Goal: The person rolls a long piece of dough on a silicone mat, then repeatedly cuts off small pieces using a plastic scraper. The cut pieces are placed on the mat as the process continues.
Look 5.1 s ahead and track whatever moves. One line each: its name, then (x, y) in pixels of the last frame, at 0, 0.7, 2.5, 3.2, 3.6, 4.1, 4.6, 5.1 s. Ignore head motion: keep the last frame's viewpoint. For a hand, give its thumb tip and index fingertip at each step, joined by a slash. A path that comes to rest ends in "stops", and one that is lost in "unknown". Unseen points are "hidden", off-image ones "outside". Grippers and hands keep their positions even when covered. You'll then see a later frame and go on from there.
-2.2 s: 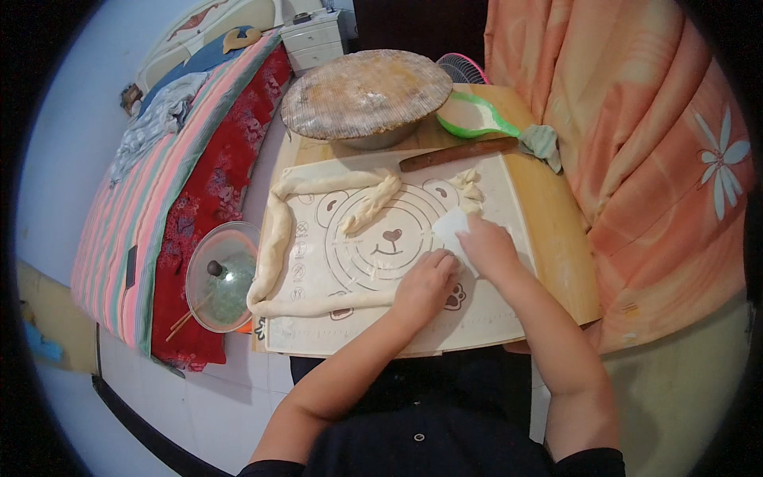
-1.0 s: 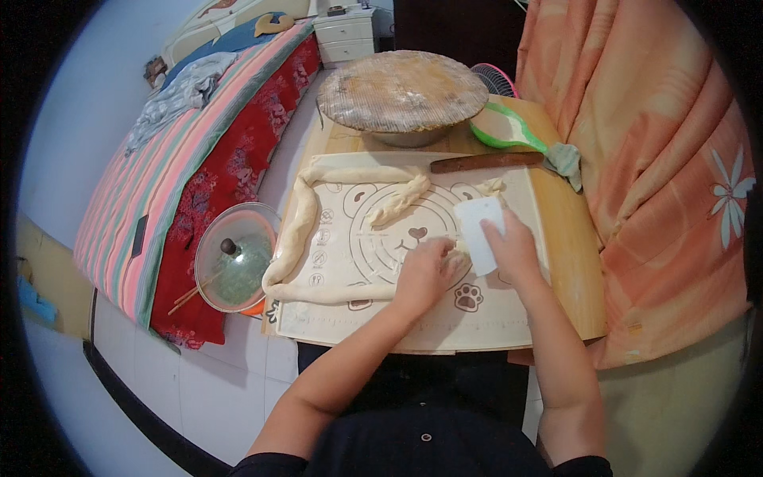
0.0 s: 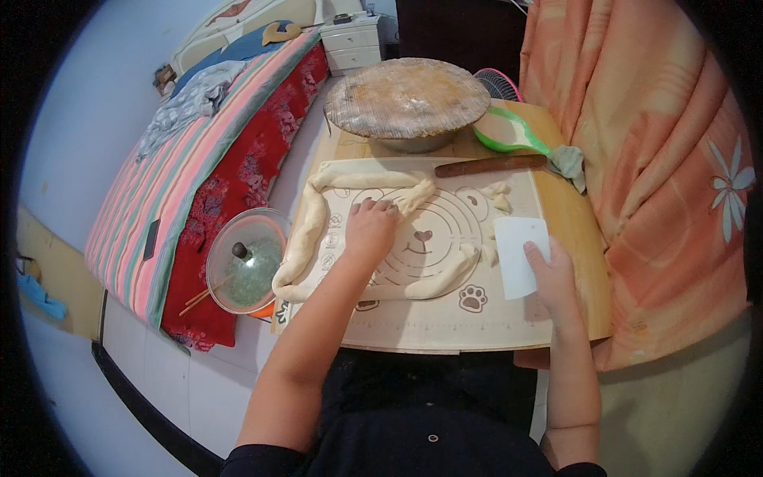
white plastic dough scraper: (521, 255) (496, 265) (454, 236) (457, 251) (461, 231) (455, 254) (443, 259) (442, 249)
left hand: (395, 219)/(396, 211) (460, 299)/(459, 285) (458, 291)/(457, 278) (445, 270)/(436, 261) (424, 258)/(418, 258) (430, 284)/(429, 271) (435, 297)/(434, 286) (420, 280)/(415, 268)
right hand: (528, 242)/(527, 242) (498, 263)/(510, 262) (461, 238)/(468, 234) (460, 250)/(473, 248) (462, 223)/(475, 222) (458, 253)/(474, 251) (447, 266)/(456, 259) (443, 248)/(459, 248)

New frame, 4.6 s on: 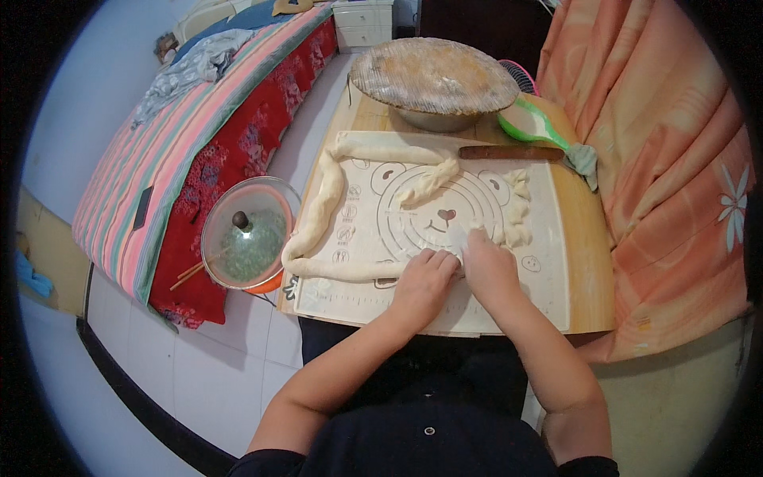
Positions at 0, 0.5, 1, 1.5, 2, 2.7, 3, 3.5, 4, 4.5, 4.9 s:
white plastic dough scraper: (461, 241) (464, 231) (436, 225) (452, 244) (429, 232) (425, 238) (426, 228) (419, 252) (419, 228) (394, 234) (411, 225)
left hand: (451, 279)/(452, 268) (437, 261)/(433, 249) (436, 260)/(434, 247) (430, 280)/(429, 268) (428, 281)/(428, 268) (415, 266)/(413, 255) (394, 264)/(393, 252) (399, 278)/(398, 270) (390, 269)/(389, 255) (389, 261)/(385, 252) (365, 262)/(366, 251)
right hand: (465, 248)/(474, 243) (466, 230)/(481, 231) (442, 231)/(455, 228) (455, 246)/(470, 246) (436, 236)/(449, 233) (429, 244)/(442, 240) (429, 222)/(443, 219) (421, 255)/(436, 252) (419, 225)/(433, 222) (397, 239)/(410, 234) (414, 222)/(427, 217)

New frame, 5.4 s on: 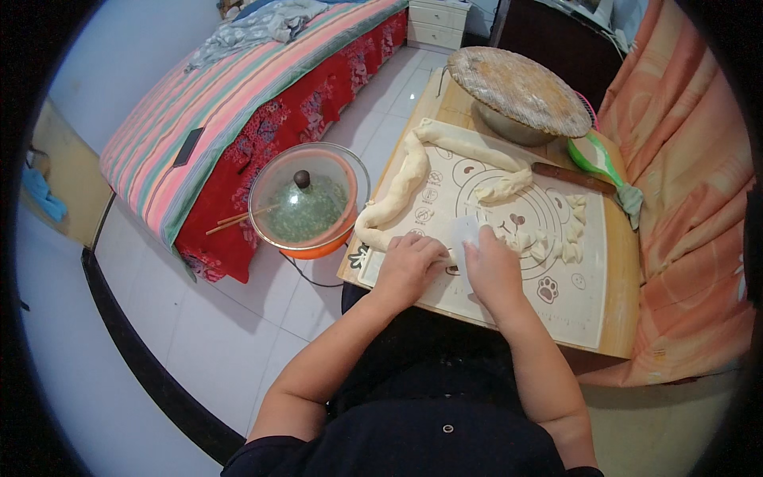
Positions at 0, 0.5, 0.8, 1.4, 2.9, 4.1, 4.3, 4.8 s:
white plastic dough scraper: (465, 241) (484, 231) (492, 229) (456, 226) (565, 242) (597, 276) stops
long rope of dough: (403, 186) (405, 186) (406, 185) (404, 187) (407, 188) (419, 169) stops
left hand: (442, 267)/(443, 256) (444, 272)/(449, 257) (441, 253)/(443, 229) (440, 255)/(442, 239) (449, 272)/(451, 222) (511, 242)/(524, 229) (509, 241)/(521, 226) (516, 242)/(521, 210)
right hand: (467, 246)/(479, 245) (485, 239)/(495, 238) (493, 232)/(505, 233) (461, 234)/(472, 231) (574, 235)/(572, 230) (593, 172)/(592, 165) (579, 169)/(578, 163) (577, 218)/(571, 197)

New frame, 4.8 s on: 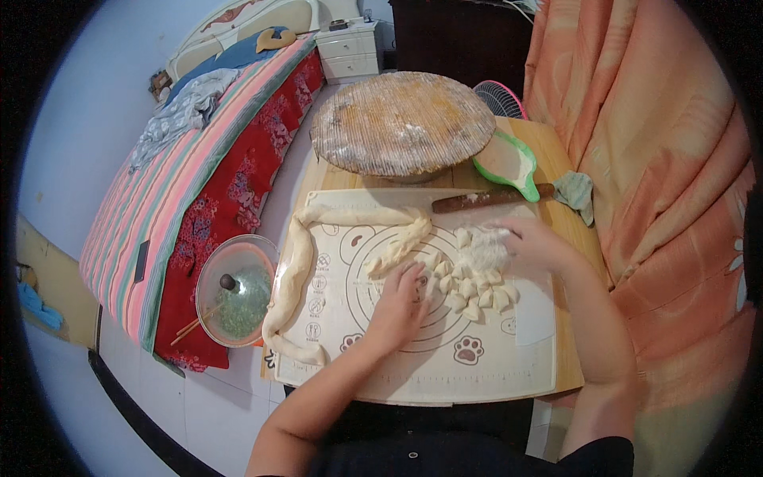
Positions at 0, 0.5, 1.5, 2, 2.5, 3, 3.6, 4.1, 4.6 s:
long rope of dough: (294, 265) (294, 265) (299, 257) (315, 312) (326, 294) (296, 296) (282, 298) (289, 299) (293, 304)
bunch of small dough pieces: (475, 275) (488, 244) stops
left hand: (426, 301)/(421, 266) (462, 250)/(457, 220) (303, 279)/(285, 255) (332, 342)/(332, 320) (332, 253)/(331, 222) (363, 347)/(373, 321) (325, 329)/(325, 307) (286, 279)/(287, 275) (380, 359)/(395, 319)
right hand: (495, 251)/(484, 227) (507, 257)/(518, 222) (313, 363)/(305, 326) (473, 343)/(469, 333) (440, 364)/(434, 341) (404, 372)/(401, 329) (385, 352)/(389, 332) (400, 360)/(399, 338) (391, 358)/(400, 335)

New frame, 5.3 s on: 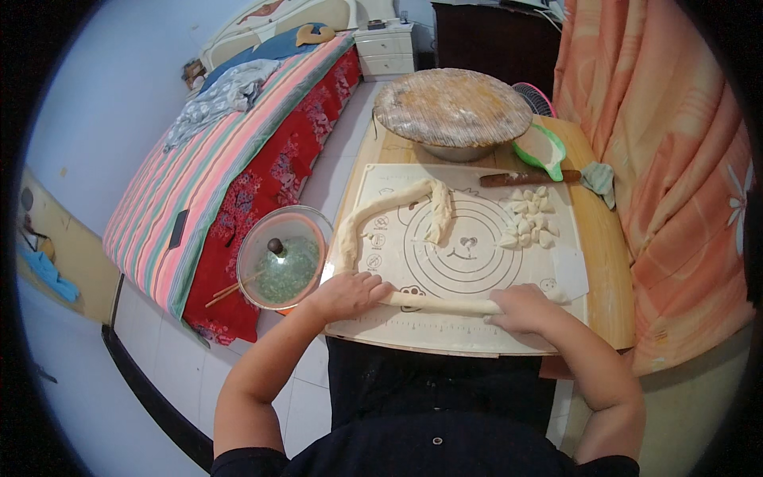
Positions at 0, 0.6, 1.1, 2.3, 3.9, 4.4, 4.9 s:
long rope of dough: (346, 261) (345, 269) (345, 265) (363, 267) (352, 276) (353, 274) (349, 258)
left hand: (376, 298)/(385, 288) (431, 322)/(446, 284) (471, 311)/(484, 292) (553, 275)/(546, 240) (512, 289)/(509, 246) (409, 310)/(411, 291) (390, 300)/(392, 280)
right hand: (485, 323)/(496, 310) (500, 322)/(510, 307) (542, 325)/(549, 306) (569, 281)/(537, 252) (558, 278)/(529, 258) (460, 336)/(476, 288) (401, 310)/(417, 299)

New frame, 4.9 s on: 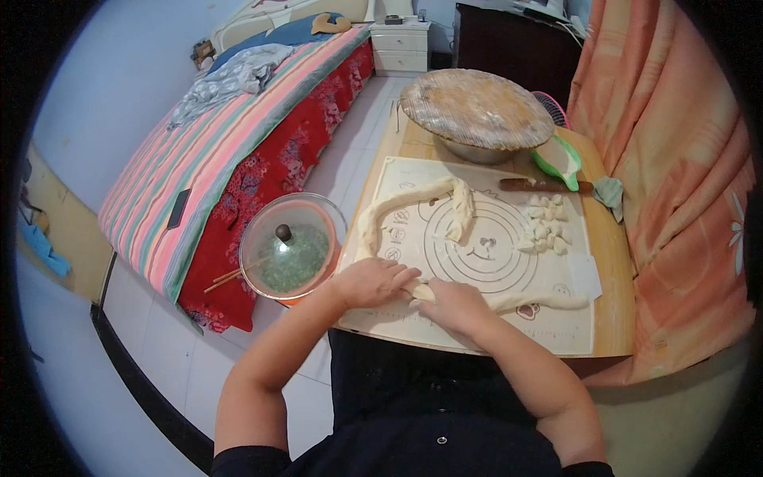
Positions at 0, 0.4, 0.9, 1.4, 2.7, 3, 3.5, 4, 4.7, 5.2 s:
long rope of dough: (366, 250) (353, 246) (351, 244) (349, 251) (344, 251) (337, 257) (335, 263) (339, 262) stops
left hand: (405, 296)/(408, 276) (380, 280)/(389, 266) (367, 274)/(381, 256) (425, 296)/(422, 279) (473, 343)/(481, 301) (504, 266)/(495, 224) (524, 299)/(522, 260) (548, 296)/(546, 261) (533, 256)/(534, 233) (531, 353)/(534, 312)
right hand: (417, 307)/(432, 296) (458, 324)/(473, 310) (498, 318)/(509, 305) (496, 317)/(510, 301) (498, 348)/(510, 305) (534, 260)/(553, 231) (535, 289)/(550, 261) (545, 288)/(555, 262) (540, 318)/(545, 293) (536, 337)/(543, 303)

